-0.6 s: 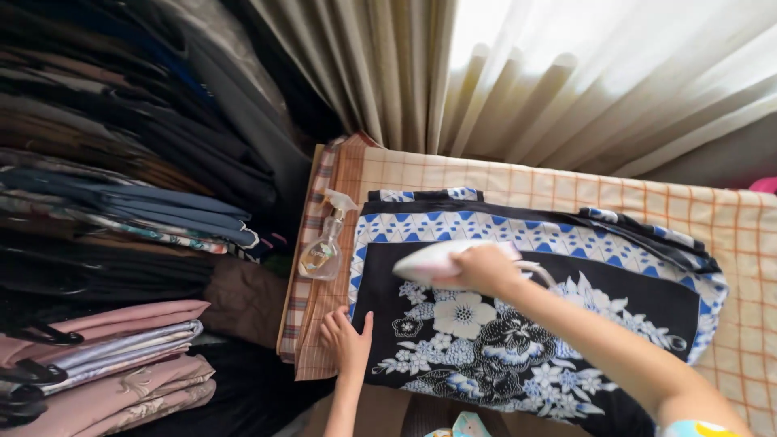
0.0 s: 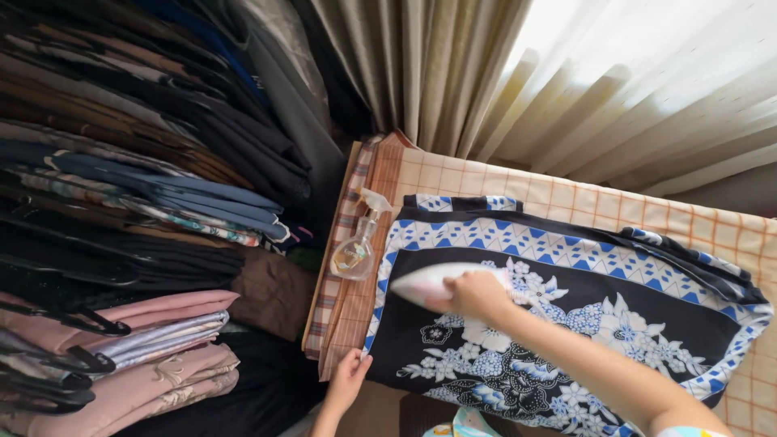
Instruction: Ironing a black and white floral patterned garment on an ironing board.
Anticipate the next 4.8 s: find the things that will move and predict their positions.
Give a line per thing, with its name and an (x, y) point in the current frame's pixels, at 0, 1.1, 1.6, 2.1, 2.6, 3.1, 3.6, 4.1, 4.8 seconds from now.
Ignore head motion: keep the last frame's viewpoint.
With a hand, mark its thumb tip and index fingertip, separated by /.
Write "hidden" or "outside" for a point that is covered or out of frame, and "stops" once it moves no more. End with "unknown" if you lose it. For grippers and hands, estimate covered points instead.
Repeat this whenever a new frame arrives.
white clothes iron: (447, 286) outside outside outside stops
black floral garment with blue and white border: (559, 322) (559, 322) (580, 342) (577, 341) (603, 339) (572, 334) (544, 329) (602, 354) (538, 339)
left hand: (372, 356)/(368, 364) (534, 334)/(531, 328) (677, 289)/(675, 247) (637, 261)/(631, 251) (685, 344)/(715, 344) (726, 306)/(724, 263) (696, 291)/(701, 281) (730, 277)/(748, 280) (592, 249)/(570, 250)
right hand: (432, 300)/(454, 284) outside outside (745, 310)/(756, 309) outside/(682, 432) outside outside outside outside/(541, 435)

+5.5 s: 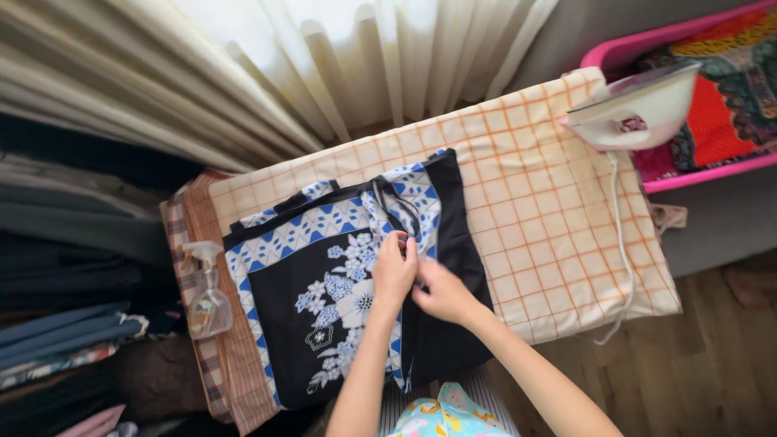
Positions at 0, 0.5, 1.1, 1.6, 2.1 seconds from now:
left hand: (411, 241)/(404, 242) (431, 271)/(421, 275) (412, 284)/(416, 290) (428, 300)/(422, 300) (437, 401)/(428, 392)
right hand: (420, 283)/(415, 270) (396, 204)/(408, 202) (397, 198)/(381, 170) (374, 185)/(374, 170) (366, 211)/(365, 199)

